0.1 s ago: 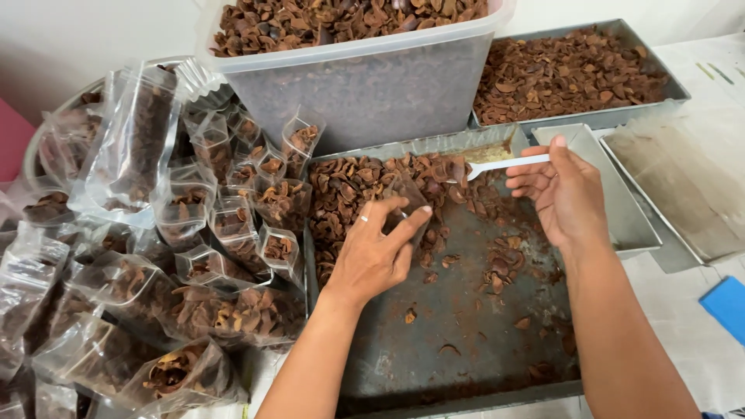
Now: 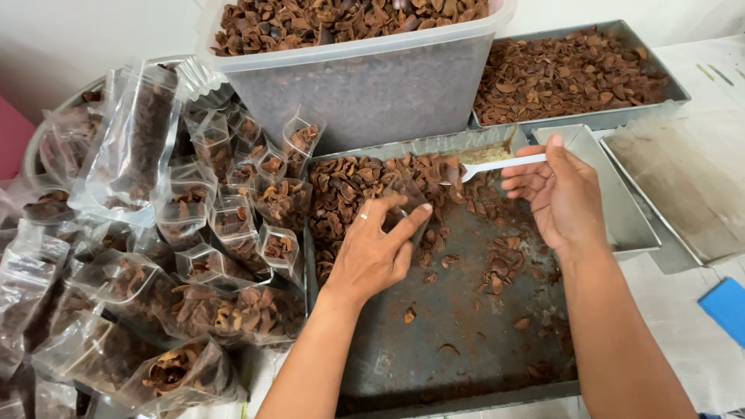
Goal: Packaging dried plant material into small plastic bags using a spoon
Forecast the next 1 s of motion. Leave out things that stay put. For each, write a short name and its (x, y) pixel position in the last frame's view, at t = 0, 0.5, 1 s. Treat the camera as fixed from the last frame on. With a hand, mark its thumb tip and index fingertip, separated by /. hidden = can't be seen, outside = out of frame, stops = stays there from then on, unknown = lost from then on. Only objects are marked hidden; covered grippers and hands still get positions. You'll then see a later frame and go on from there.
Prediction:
white plastic spoon: (497, 164) (478, 174) (462, 192)
left hand: (400, 231)/(427, 214) (405, 231)/(426, 210) (401, 224)/(410, 217)
right hand: (561, 139)/(520, 152) (523, 155)/(487, 167) (519, 202)/(489, 190)

